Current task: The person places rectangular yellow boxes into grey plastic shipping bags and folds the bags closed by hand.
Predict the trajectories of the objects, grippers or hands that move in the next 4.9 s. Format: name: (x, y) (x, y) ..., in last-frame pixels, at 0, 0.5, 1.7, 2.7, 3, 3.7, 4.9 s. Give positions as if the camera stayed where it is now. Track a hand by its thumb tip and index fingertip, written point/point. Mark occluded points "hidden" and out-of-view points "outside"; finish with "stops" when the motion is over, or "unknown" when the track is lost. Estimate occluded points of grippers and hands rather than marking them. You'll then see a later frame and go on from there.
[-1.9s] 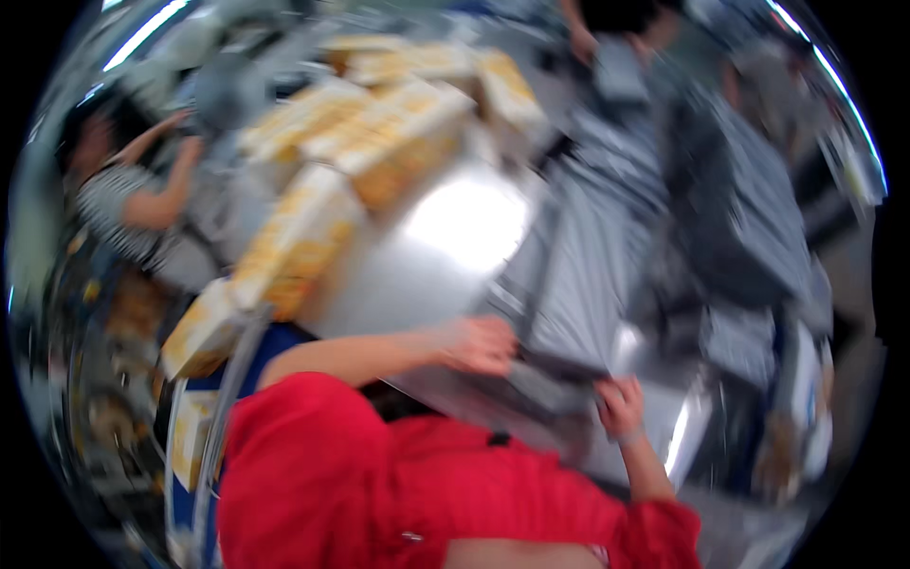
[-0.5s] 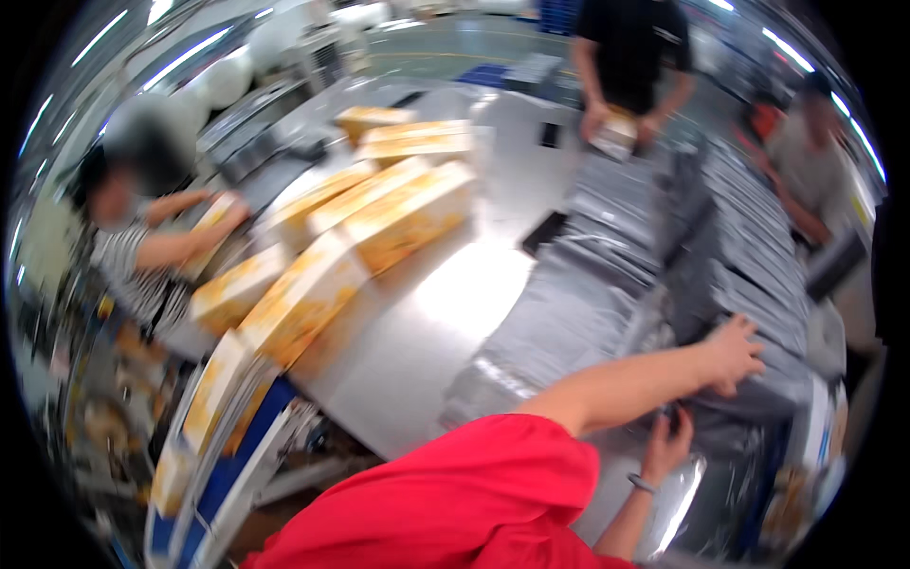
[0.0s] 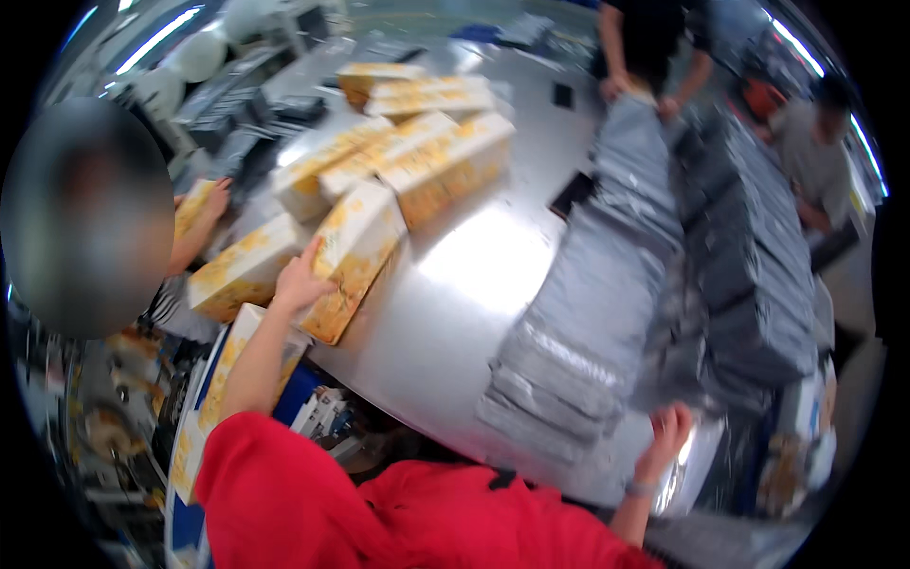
yellow floral box: (351, 259) (549, 407) hidden hidden hidden hidden hidden
grey plastic shipping bag: (590, 299) (600, 276) (578, 319) (578, 320) (590, 302) (703, 314) (759, 267)
yellow floral box: (235, 363) (235, 363) (235, 363) (235, 363) (235, 363) (235, 363) (546, 349)
left hand: (329, 284)/(318, 244) (520, 338)/(524, 327) (478, 398)/(466, 392) (475, 398)/(489, 397) (516, 346)/(510, 348) (615, 407)/(640, 343) (490, 369)/(494, 328)
right hand: (672, 412)/(674, 405) (616, 368)/(603, 362) (566, 440)/(572, 449) (586, 430)/(575, 421) (626, 381)/(618, 389) (623, 424)/(668, 401) (646, 334)/(644, 319)

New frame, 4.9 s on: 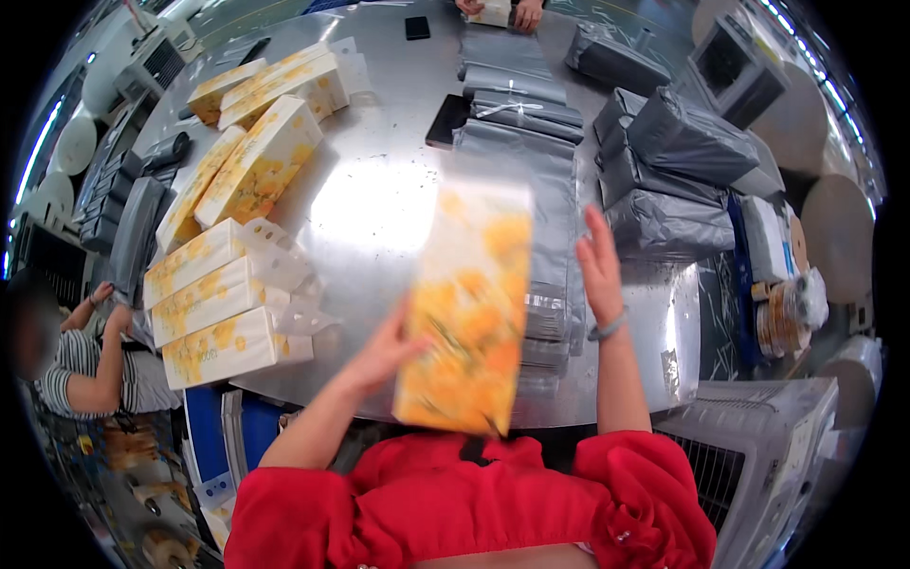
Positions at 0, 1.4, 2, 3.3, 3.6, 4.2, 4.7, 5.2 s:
grey plastic shipping bag: (545, 213) (512, 245) (505, 254) (710, 163) (694, 156) (690, 162) stops
yellow floral box: hidden (226, 437) (226, 437) (226, 437) (226, 437) (220, 415) (185, 355) (218, 213)
yellow floral box: (235, 349) (235, 349) (235, 349) (235, 349) (235, 349) (235, 349) (256, 297) (315, 170)
yellow floral box: (216, 299) (216, 299) (216, 299) (216, 299) (216, 299) (216, 299) (223, 263) (291, 132)
yellow floral box: (199, 260) (199, 260) (199, 260) (199, 260) (199, 260) (199, 260) (195, 228) (318, 100)
yellow floral box: (263, 161) (263, 161) (263, 161) (263, 161) (263, 161) (263, 161) (263, 161) (307, 77)
left hand: (428, 335)/(420, 290) (516, 386)/(506, 376) (380, 480)/(383, 465) (667, 209)/(706, 150) (662, 197)/(683, 139) (244, 418)/(195, 371) (255, 368)/(265, 334) (295, 219)/(318, 208)
right hand: (586, 243)/(580, 227) (550, 370)/(550, 369) (584, 372)/(574, 354) (673, 272)/(675, 245) (600, 315)/(599, 293) (410, 316)/(407, 307) (198, 247)/(194, 212) (341, 111)/(350, 82)

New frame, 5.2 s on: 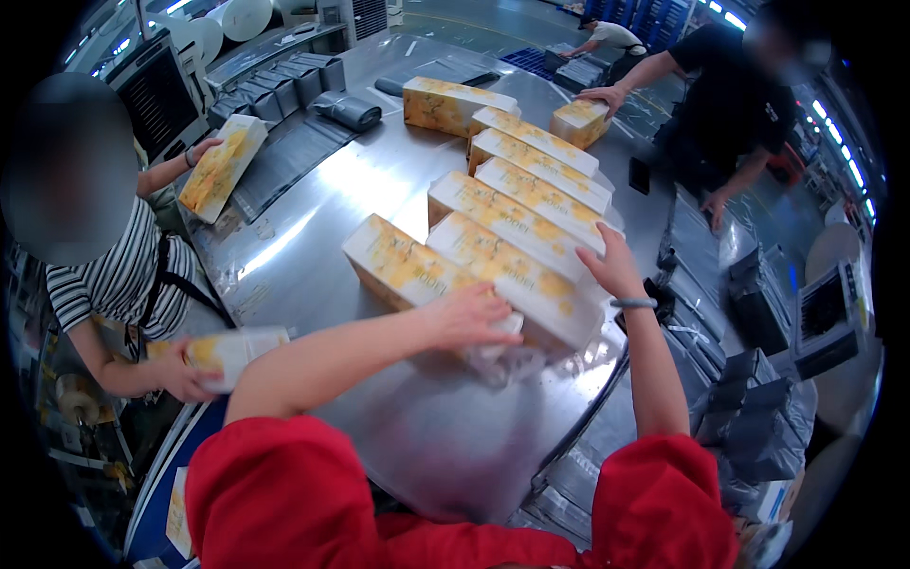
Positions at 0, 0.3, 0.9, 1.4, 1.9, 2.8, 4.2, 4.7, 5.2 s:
yellow floral box: (419, 277) (475, 270) (613, 511) (580, 532) hidden hidden hidden hidden hidden
grey plastic shipping bag: (604, 448) (604, 448) (604, 448) (659, 420) (575, 484) (630, 460) (732, 515) (706, 502) (706, 502)
yellow floral box: (512, 277) (550, 242) stops
yellow floral box: (505, 218) (535, 190) stops
yellow floral box: (540, 199) (565, 174) stops
yellow floral box: (540, 166) (557, 144) stops
yellow floral box: (181, 509) (181, 509) (181, 509) (181, 509) (181, 509) (181, 509) (181, 509) (503, 397) (589, 543)
left hand: (488, 332)/(518, 340) (537, 300)/(570, 266) (631, 470)/(628, 426) (601, 440)/(605, 438) (501, 542)/(503, 533) (427, 547)/(436, 540) (696, 522)/(725, 519) (471, 337)/(434, 270) (545, 475)/(565, 463)
right hand: (580, 250)/(598, 223) (624, 370)/(636, 343) (700, 472)/(710, 455) (641, 483)/(650, 477) outside (613, 557)/(618, 542) (670, 554)/(675, 547) (632, 545)/(632, 541) (647, 495)/(639, 485)

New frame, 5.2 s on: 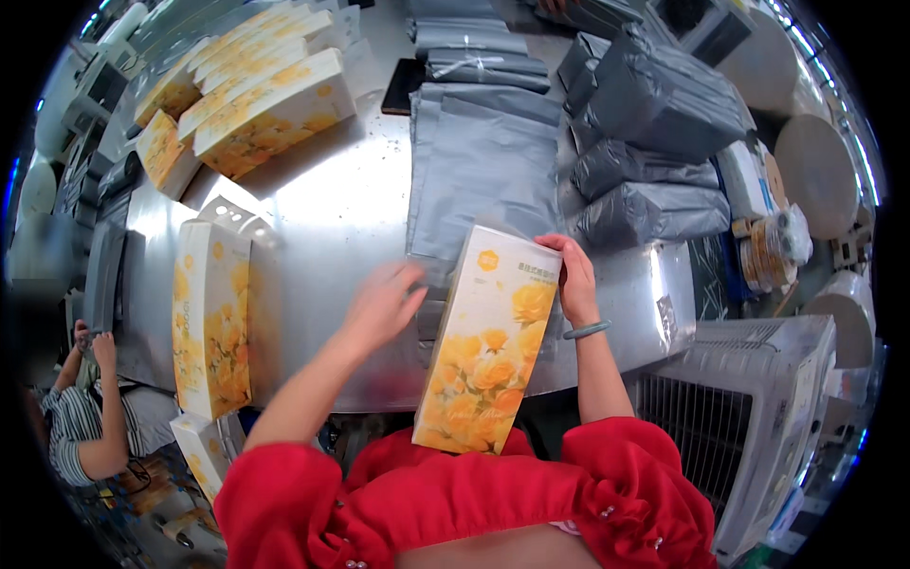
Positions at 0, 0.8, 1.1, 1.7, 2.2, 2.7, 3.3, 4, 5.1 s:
yellow floral box: (491, 341) (481, 411) hidden hidden hidden hidden hidden hidden hidden
grey plastic shipping bag: (483, 171) (473, 285) (482, 219) (476, 226) (489, 202) (467, 165) (708, 156) (672, 150) (672, 150)
yellow floral box: (210, 448) (210, 448) (210, 448) (210, 448) (210, 448) (210, 448) (210, 448) (363, 279) (479, 334)
left hand: (414, 297)/(423, 271) (425, 392)/(422, 383) (444, 365)/(423, 377) (402, 484)/(402, 480) (427, 312)/(424, 313) (421, 216)/(393, 194) (672, 169)/(699, 140) (332, 325)/(309, 276) (427, 239)/(424, 236)
right hand: (557, 245)/(541, 239) (530, 386)/(533, 383) (545, 330)/(550, 334) (575, 347)/(565, 325) (576, 275)/(577, 281) (524, 194)/(528, 189) (605, 301)/(605, 277) (559, 209)/(554, 187) (529, 246)/(531, 242)

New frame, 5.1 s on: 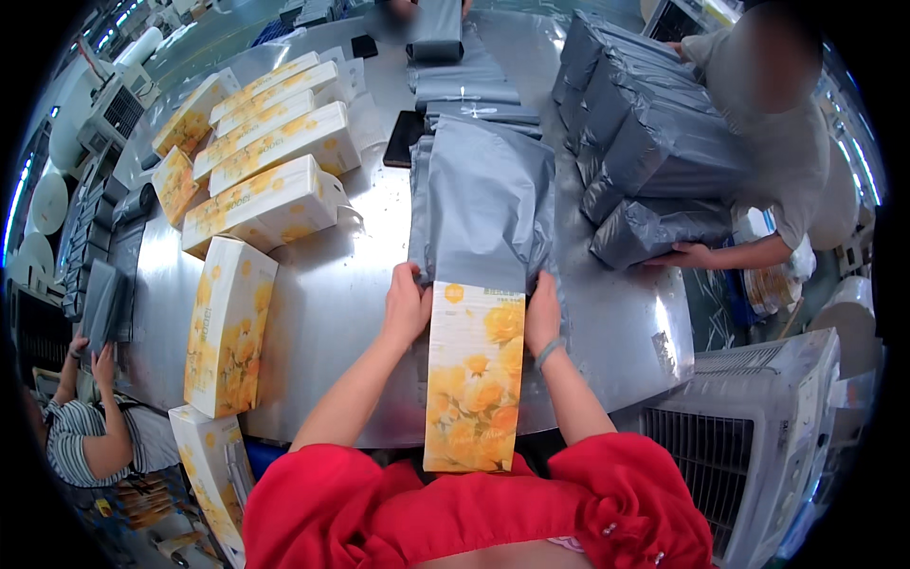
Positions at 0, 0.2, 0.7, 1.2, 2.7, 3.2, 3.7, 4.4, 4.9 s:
yellow floral box: (475, 374) (479, 406) hidden hidden hidden hidden hidden hidden hidden
grey plastic shipping bag: (486, 206) (482, 256) (491, 265) (486, 273) (628, 216) stops
yellow floral box: (227, 327) (227, 327) (227, 327) (227, 327) (227, 327) (297, 278) (493, 384) (495, 374) (504, 375)
grey plastic shipping bag: hidden hidden hidden hidden (456, 226) (456, 226) (474, 202) (472, 191) (484, 212)
left hand: (428, 286)/(425, 283) (429, 370)/(425, 365) (504, 396)/(489, 394) (412, 493)/(410, 482) (577, 255)/(591, 190) (294, 301)/(276, 237) (437, 273)/(437, 267) (418, 266)/(420, 253) (439, 295)/(433, 292)
right hand: (525, 291)/(527, 288) (533, 361)/(535, 360) (544, 378)/(547, 384) (586, 375)/(574, 360) (602, 318)/(601, 305) (572, 312)/(567, 305) (535, 287)/(532, 280) (516, 257)/(521, 219) (528, 290)/(528, 282)

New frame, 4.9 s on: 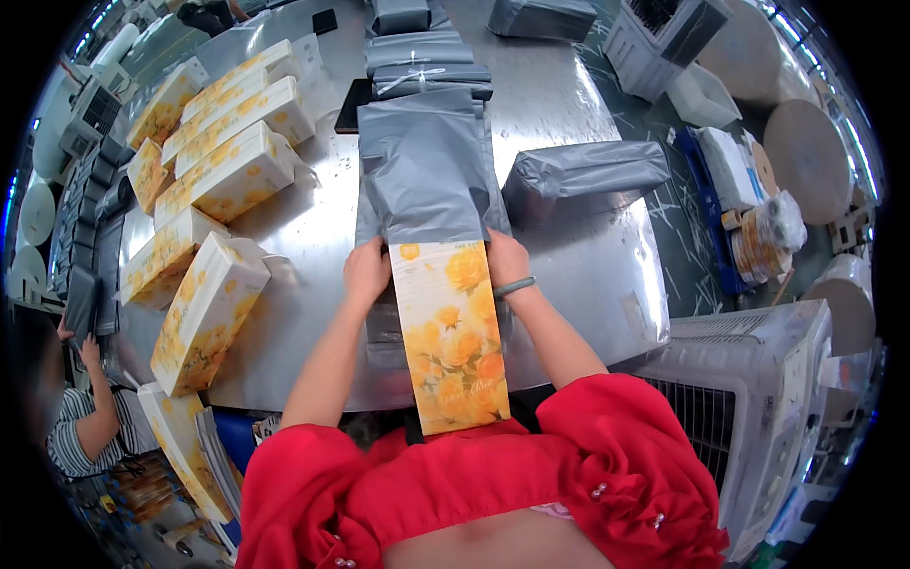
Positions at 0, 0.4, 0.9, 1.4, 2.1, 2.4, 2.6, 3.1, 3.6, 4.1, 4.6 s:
grey plastic shipping bag: (429, 171) (437, 224) (440, 220) (436, 212) (439, 167) (579, 231) (605, 198) (607, 182) stops
yellow floral box: (209, 313) (209, 313) (209, 313) (209, 313) (209, 313) (209, 313) (192, 282) (281, 220) (430, 324) (464, 394) hidden
grey plastic shipping bag: hidden hidden hidden hidden hidden (426, 181) (426, 181) (426, 181) (417, 149) (444, 272) (425, 227)
left hand: (389, 256)/(384, 254) (399, 348)/(385, 361) (478, 365)/(475, 358) (382, 333)/(394, 324) (397, 198)/(387, 182) (431, 304)/(424, 251) (245, 302)/(233, 242) (319, 194)/(299, 133) (402, 215)/(401, 210) (409, 372)/(410, 369) (473, 334)/(465, 330)
right hand: (482, 249)/(482, 240) (512, 325)/(518, 331) (511, 341)/(502, 334) (516, 306)/(503, 304) (482, 204)/(479, 190) (643, 256)/(636, 192) (663, 212)/(656, 165) (537, 143)/(535, 105) (497, 222)/(493, 217) (525, 355)/(529, 339) (503, 325)/(511, 328)

